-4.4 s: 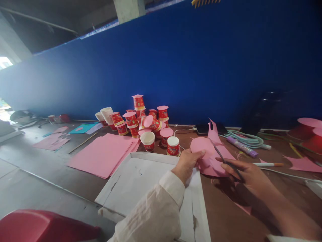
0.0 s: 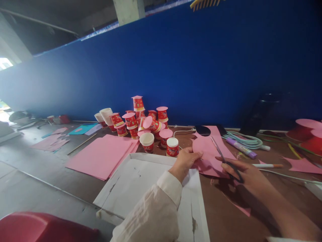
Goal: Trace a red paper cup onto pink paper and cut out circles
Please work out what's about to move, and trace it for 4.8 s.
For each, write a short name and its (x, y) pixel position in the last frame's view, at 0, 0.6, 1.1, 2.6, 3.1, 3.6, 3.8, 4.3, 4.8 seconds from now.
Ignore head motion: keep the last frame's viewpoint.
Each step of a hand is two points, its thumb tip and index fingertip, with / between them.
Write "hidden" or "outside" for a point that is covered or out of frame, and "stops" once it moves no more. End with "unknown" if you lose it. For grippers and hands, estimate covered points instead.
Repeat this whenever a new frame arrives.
pink paper circle: (204, 147) (205, 148) (205, 148) (204, 148) (198, 142) (201, 145) stops
left hand: (207, 151)/(201, 155) (208, 154)/(203, 156) (206, 154)/(203, 155) (204, 152)/(201, 154) (201, 146)/(196, 149) (205, 147)/(200, 150) (205, 148)/(199, 153) stops

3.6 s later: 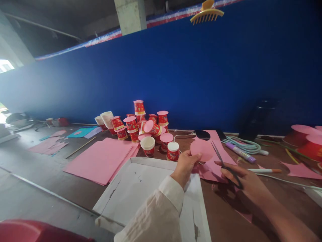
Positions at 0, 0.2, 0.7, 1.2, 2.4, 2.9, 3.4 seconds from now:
right hand: (221, 168)/(217, 165) (219, 176)/(217, 173) (221, 171)/(217, 168) (220, 169)/(217, 166) unknown

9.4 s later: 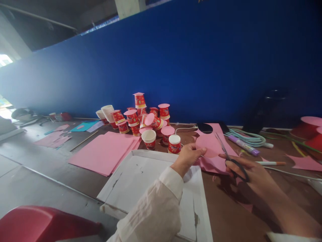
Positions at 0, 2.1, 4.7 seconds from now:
black-handled scissors: (228, 159) hidden (210, 139)
pink paper circle: (208, 145) (204, 137) (198, 129)
left hand: (210, 148)/(205, 151) (207, 139)/(201, 143) (201, 125)/(199, 128)

